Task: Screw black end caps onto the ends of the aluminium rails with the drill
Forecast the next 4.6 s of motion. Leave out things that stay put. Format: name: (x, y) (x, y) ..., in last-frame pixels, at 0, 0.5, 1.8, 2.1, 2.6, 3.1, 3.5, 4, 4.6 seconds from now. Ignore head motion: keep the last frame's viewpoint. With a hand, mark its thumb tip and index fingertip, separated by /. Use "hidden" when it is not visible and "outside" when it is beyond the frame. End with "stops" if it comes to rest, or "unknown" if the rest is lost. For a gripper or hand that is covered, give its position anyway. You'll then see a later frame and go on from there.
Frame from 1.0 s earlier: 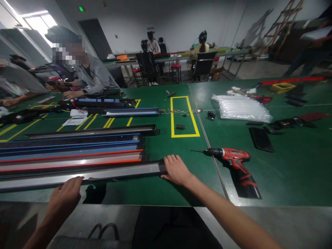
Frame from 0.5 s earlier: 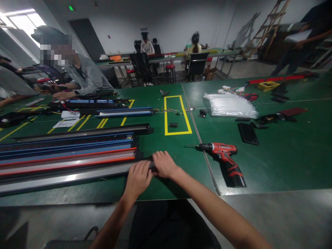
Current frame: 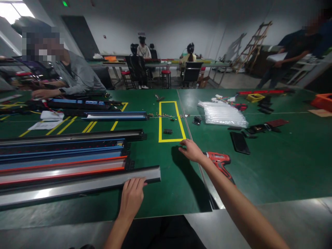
silver aluminium rail with black edges: (80, 186) (85, 184) (55, 193) (38, 204) (32, 212) (48, 203) (53, 197) (68, 188) (66, 182)
black plastic end cap: (168, 131) (167, 132) (151, 179) (149, 185) (148, 180) (149, 179) stops
left hand: (142, 183)/(146, 181) (129, 187)/(134, 185) (132, 186)/(134, 181) (137, 177)/(141, 179) (149, 172)/(147, 176) (148, 170)/(148, 174) (146, 174)/(145, 171) (146, 184)/(150, 173) (146, 186)/(151, 170)
right hand: (179, 148)/(179, 145) (169, 135)/(169, 132) (157, 181)/(159, 180) (157, 186)/(155, 188) (159, 179)/(153, 179) (149, 186)/(152, 175) (148, 183)/(151, 175) (158, 167)/(158, 164) (171, 131)/(174, 131)

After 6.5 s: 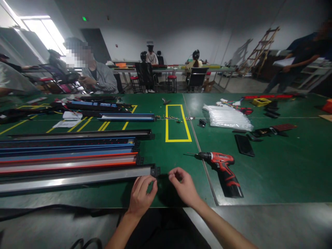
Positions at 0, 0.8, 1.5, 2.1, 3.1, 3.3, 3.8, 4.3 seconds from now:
red and black cordless drill: (222, 163) (224, 169) (226, 194) (227, 193) (226, 188) (224, 187) (226, 200) (214, 204)
left hand: (154, 182)/(156, 181) (159, 180)/(159, 182) (178, 176)/(179, 176) (180, 177)/(181, 178) (182, 178)/(183, 181) (182, 179)/(181, 181) (180, 184)/(179, 186) (169, 189)/(166, 192)
right hand: (172, 174)/(172, 175) (226, 185)/(231, 185) (234, 219)/(238, 217) (234, 219)/(238, 217) (232, 187)/(224, 199) (231, 189)/(221, 196) (235, 210)/(224, 211) (219, 217)/(208, 217)

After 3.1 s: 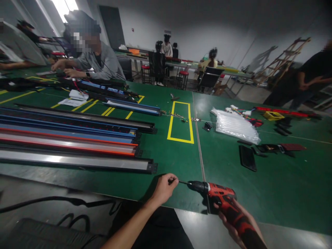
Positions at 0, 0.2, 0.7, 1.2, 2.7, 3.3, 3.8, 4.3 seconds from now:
silver aluminium rail with black edges: (75, 160) (75, 160) (75, 160) (75, 160) (93, 156) (95, 155) stops
red and black cordless drill: (221, 198) (220, 196) (220, 210) (207, 211) (197, 172) (194, 167) stops
left hand: (179, 179)/(178, 181) (178, 180)/(177, 182) (176, 184)/(173, 186) (163, 187)/(160, 189) (149, 176)/(153, 169) stops
right hand: (228, 198)/(217, 208) (226, 200)/(214, 204) (228, 223)/(216, 221) (210, 226)/(198, 223) (198, 189)/(192, 183) (195, 184)/(189, 177) stops

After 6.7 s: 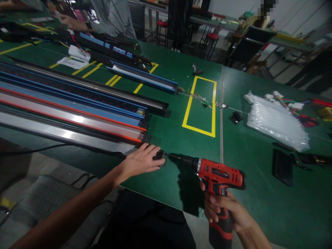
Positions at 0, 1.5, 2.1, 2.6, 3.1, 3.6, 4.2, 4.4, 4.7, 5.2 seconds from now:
red and black cordless drill: (217, 179) (217, 177) (211, 175) (213, 177) (216, 177) (216, 177) (228, 191) (227, 194) (235, 210) (235, 229)
left hand: (158, 167)/(163, 159) (158, 167)/(163, 160) (157, 166)/(163, 160) (158, 167)/(163, 160) (158, 167)/(166, 159) (167, 156)/(166, 150) (167, 151)/(166, 155) (172, 152)/(171, 154) (167, 166)/(167, 167) (160, 177)/(162, 178)
right hand: (210, 200)/(202, 190) (209, 196)/(202, 187) (206, 194)/(199, 185) (209, 194)/(201, 185) (211, 195)/(202, 185) (211, 194)/(204, 183) (220, 207)/(214, 195) (221, 212)/(214, 200) (230, 236)/(217, 215) outside/(210, 233)

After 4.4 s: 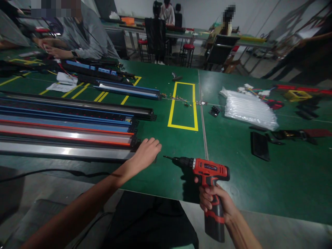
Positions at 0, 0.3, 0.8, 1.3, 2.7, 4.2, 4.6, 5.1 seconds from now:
red and black cordless drill: (209, 174) (215, 186) (214, 199) (215, 200) (215, 197) (210, 186) (206, 182) (203, 178)
left hand: (159, 149)/(159, 151) (153, 159)/(155, 162) (147, 170)/(151, 172) (143, 174)/(148, 175) (148, 174)/(149, 157) (150, 163)/(154, 157) stops
right hand: (205, 191)/(199, 183) (213, 207)/(202, 193) (215, 231)/(196, 208) (214, 231)/(199, 214) (215, 225)/(200, 207) (207, 208)/(196, 196) (202, 203)/(193, 191) (200, 200)/(191, 188)

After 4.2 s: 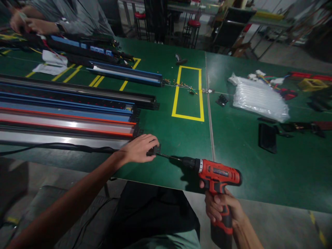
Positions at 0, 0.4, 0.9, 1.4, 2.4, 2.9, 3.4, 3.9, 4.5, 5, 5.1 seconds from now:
silver aluminium rail with black edges: (77, 141) (78, 141) (77, 141) (75, 141) (74, 141) (75, 141) (75, 142) (69, 141) stops
red and black cordless drill: (217, 178) (213, 174) (210, 170) (207, 169) (208, 170) (207, 172) (207, 173) (208, 170) stops
right hand: (214, 200)/(203, 187) (209, 195)/(199, 183) (207, 192)/(197, 180) (205, 190)/(195, 179) (205, 192)/(196, 180) (203, 194)/(195, 182) (201, 193)/(192, 182) (203, 193)/(195, 182) stops

